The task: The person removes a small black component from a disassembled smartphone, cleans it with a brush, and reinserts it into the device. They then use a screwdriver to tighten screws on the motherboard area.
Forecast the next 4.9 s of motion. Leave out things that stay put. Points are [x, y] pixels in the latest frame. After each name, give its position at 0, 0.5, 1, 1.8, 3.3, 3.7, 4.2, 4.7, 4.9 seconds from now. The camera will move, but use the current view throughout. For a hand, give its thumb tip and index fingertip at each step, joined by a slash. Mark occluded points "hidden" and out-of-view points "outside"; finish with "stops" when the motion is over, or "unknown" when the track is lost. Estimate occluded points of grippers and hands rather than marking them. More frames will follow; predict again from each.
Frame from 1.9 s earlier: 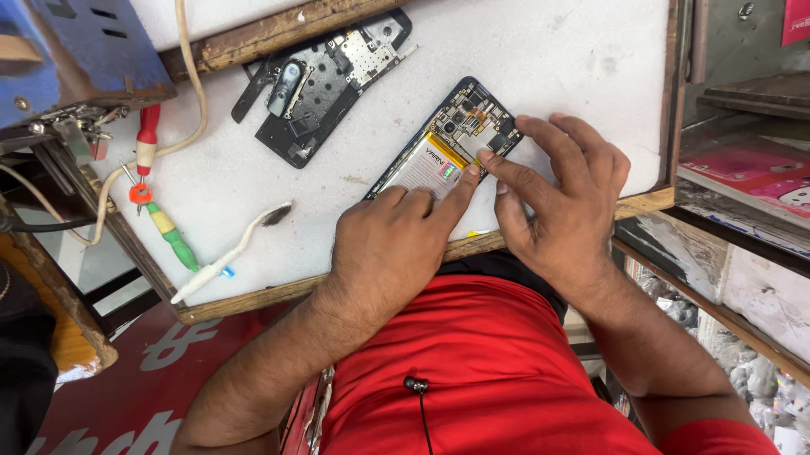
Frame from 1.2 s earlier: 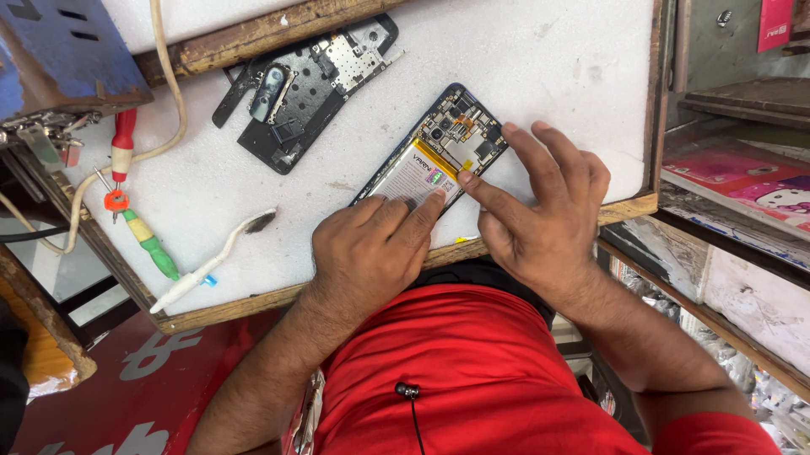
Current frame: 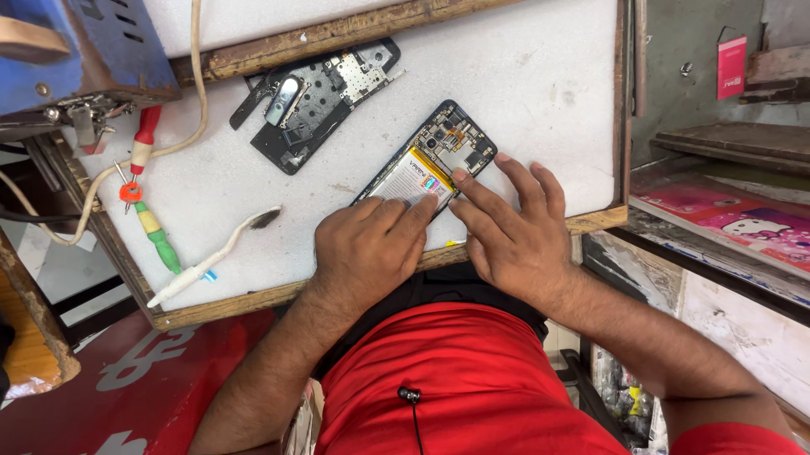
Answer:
opened smartphone with exposed battery: [421, 169] [422, 174] [413, 194] [442, 192] [406, 198] stops
black phone back cover: [313, 104] [313, 104] [313, 104] [313, 104] [337, 121] [349, 125] stops
black motherboard shield plate: [357, 75] [357, 75] [357, 75] [357, 75] [357, 75] [357, 75] [357, 75] [357, 75] [382, 131]
left hand: [423, 225]/[429, 197] [420, 230]/[396, 182] [403, 255]/[397, 191] [432, 189]/[444, 145] [347, 189]/[352, 168] [181, 213]/[166, 192] [244, 251]/[228, 236] [342, 182]/[332, 139] [366, 169]/[362, 122]
right hand: [477, 227]/[457, 199] [465, 220]/[460, 182] [458, 224]/[463, 184] [463, 213]/[469, 170] [469, 209]/[473, 174] [470, 215]/[474, 182] [473, 217]/[479, 182] [476, 209]/[481, 175] [479, 210]/[482, 176]

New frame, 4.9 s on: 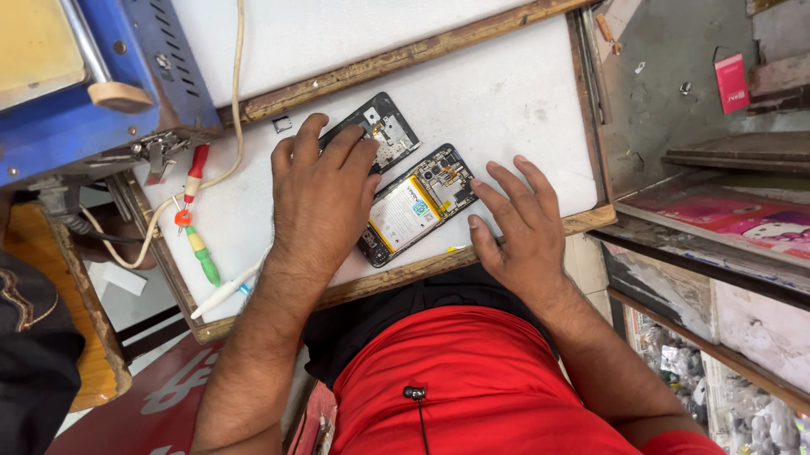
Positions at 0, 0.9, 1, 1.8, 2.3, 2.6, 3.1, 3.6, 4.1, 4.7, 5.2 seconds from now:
black motherboard shield plate: [387, 147] [341, 127] [347, 130] [434, 229] [442, 237] [438, 251] [443, 249] [464, 223] [452, 218] stops
left hand: [376, 182]/[372, 143] [326, 142]/[326, 125] [331, 153]/[336, 138] [398, 247]/[418, 243] [412, 243]/[417, 237] [419, 235]/[413, 246] [425, 234]/[418, 243] [272, 239]/[264, 219] [161, 175]/[141, 188] [212, 208]/[203, 194] [142, 203]/[126, 181]
right hand: [476, 216]/[476, 184] [479, 215]/[477, 185] [480, 217]/[479, 186] [471, 223]/[444, 212] [459, 244]/[450, 250] [437, 266]/[434, 270] [443, 260]/[445, 267] [460, 233]/[467, 227] [457, 229]/[443, 222] [456, 224]/[459, 215] [455, 229]/[453, 215]

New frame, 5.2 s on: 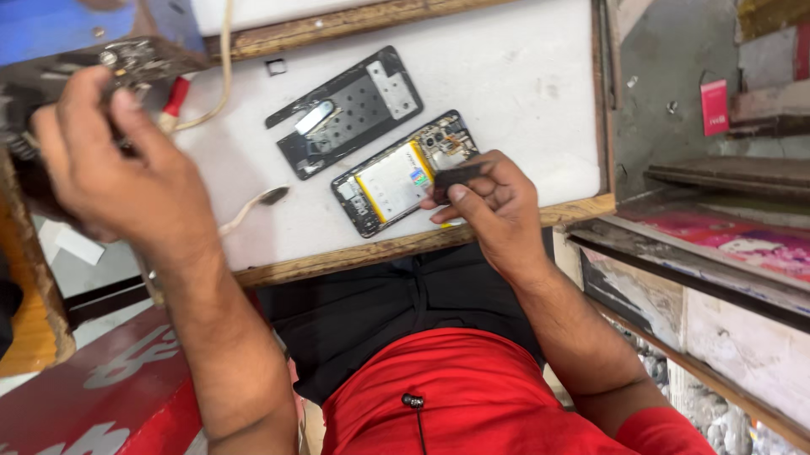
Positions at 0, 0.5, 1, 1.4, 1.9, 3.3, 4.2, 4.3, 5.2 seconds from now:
black motherboard shield plate: [458, 178] [457, 182] [459, 179] [460, 178] [479, 169] [505, 161] [507, 163] [506, 164] [496, 168]
thin metal blade: hidden [437, 183] [444, 165] [445, 164] [483, 173] hidden hidden hidden hidden
left hand: [117, 112]/[101, 79] [431, 198]/[431, 177] [440, 180]/[442, 153] [443, 179]/[446, 157] [471, 185]/[481, 155] [478, 177]/[485, 148] [474, 170]/[486, 147] [476, 172]/[486, 146] [463, 162]/[474, 139]
right hand: [457, 188]/[456, 174] [466, 185]/[450, 173] [465, 187]/[451, 177] [465, 188]/[455, 181] [496, 175]/[486, 174] [494, 177]/[491, 141] [494, 178]/[494, 141] [493, 178]/[494, 142] [508, 174]/[490, 152]

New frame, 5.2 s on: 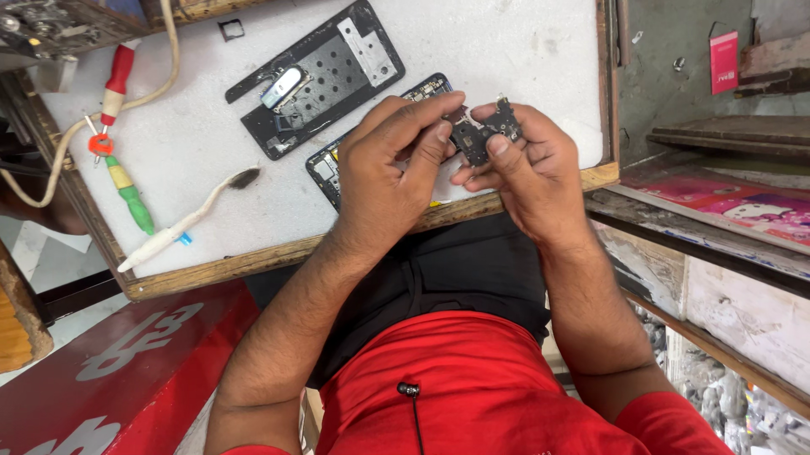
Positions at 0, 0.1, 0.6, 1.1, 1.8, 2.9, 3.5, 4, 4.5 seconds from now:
black motherboard shield plate: [485, 133] [489, 130] [495, 130] [499, 125] [488, 127] [490, 144] stops
left hand: [447, 126]/[459, 98] [442, 124]/[456, 96] [457, 137]/[477, 109] [462, 147]/[484, 125] [445, 122]/[456, 94] [440, 131]/[453, 106] [449, 138]/[463, 114] [442, 131]/[456, 108] [451, 136]/[465, 115]
right hand: [498, 138]/[478, 114] [502, 134]/[482, 114] [482, 150]/[478, 103] [483, 151]/[481, 102] [491, 147]/[487, 85] [483, 163]/[495, 109] [485, 164]/[495, 115] [485, 163]/[498, 105] [482, 164]/[497, 108]

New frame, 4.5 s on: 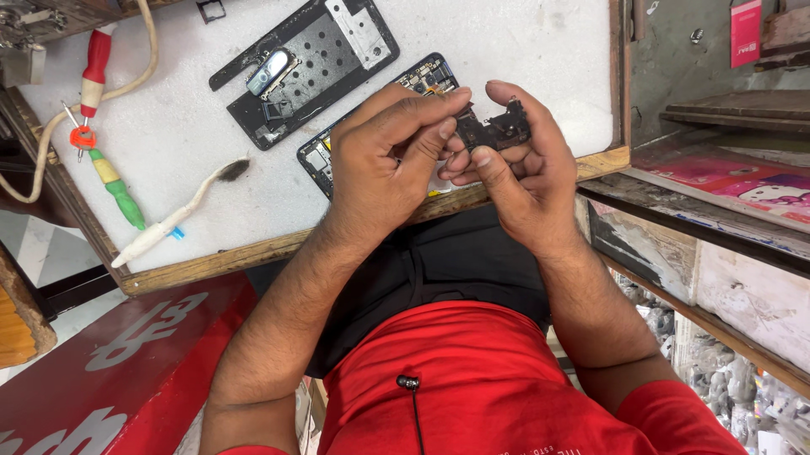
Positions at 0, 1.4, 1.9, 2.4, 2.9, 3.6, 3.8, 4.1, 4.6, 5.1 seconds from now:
black motherboard shield plate: [492, 129] [501, 127] [505, 121] [481, 135] [486, 128] [490, 122] [487, 123] [492, 124] [500, 121] [501, 112]
thin metal blade: [461, 112] [435, 111] [484, 232] [459, 133] hidden hidden hidden hidden hidden hidden
left hand: [449, 119]/[463, 95] [441, 134]/[453, 96] [455, 229]/[475, 214] [447, 143]/[459, 115] [451, 139]/[460, 107] [448, 136]/[456, 103] [448, 126]/[458, 96] [457, 130]/[466, 99] [465, 137]/[477, 105] [476, 141]/[492, 109]
right hand: [483, 149]/[499, 88] [503, 147]/[509, 83] [521, 128]/[510, 119] [482, 158]/[474, 123] [484, 153]/[480, 112] [489, 146]/[491, 101] [484, 145]/[486, 100] [484, 147]/[484, 102] [489, 144]/[486, 105] [491, 136]/[495, 99]

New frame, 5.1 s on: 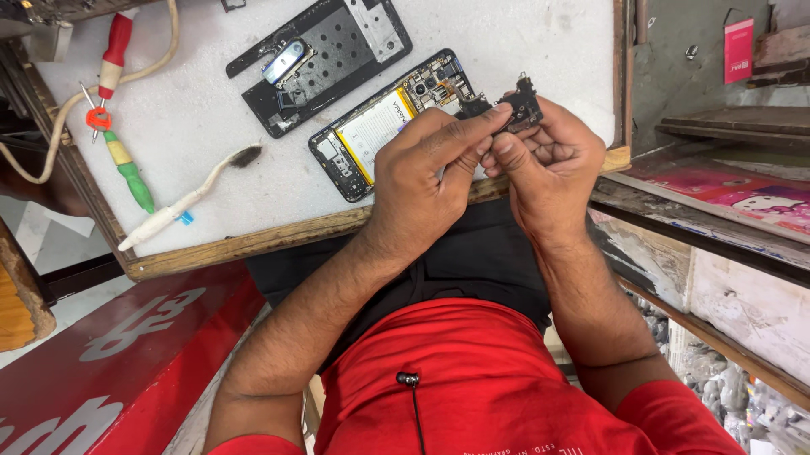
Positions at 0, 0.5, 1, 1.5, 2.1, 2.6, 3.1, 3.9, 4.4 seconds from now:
black motherboard shield plate: [511, 112] [555, 105] [519, 148] [498, 143] [500, 152] stops
thin metal blade: hidden [488, 224] [490, 152] [473, 128] [479, 126] [483, 126] [485, 129] [462, 128] [472, 133]
left hand: [488, 139]/[505, 107] [471, 220]/[491, 210] [484, 156]/[481, 140] [461, 139]/[465, 118] [470, 137]/[472, 116] [477, 141]/[480, 120] [477, 143]/[479, 123] [452, 138]/[458, 125] [463, 145]/[471, 124]
right hand: [501, 135]/[505, 100] [548, 119]/[564, 108] [496, 160]/[507, 151] [495, 148]/[486, 125] [493, 152]/[487, 135] [500, 156]/[490, 147] [495, 158]/[486, 145] [491, 154]/[481, 145] [497, 157]/[487, 143]

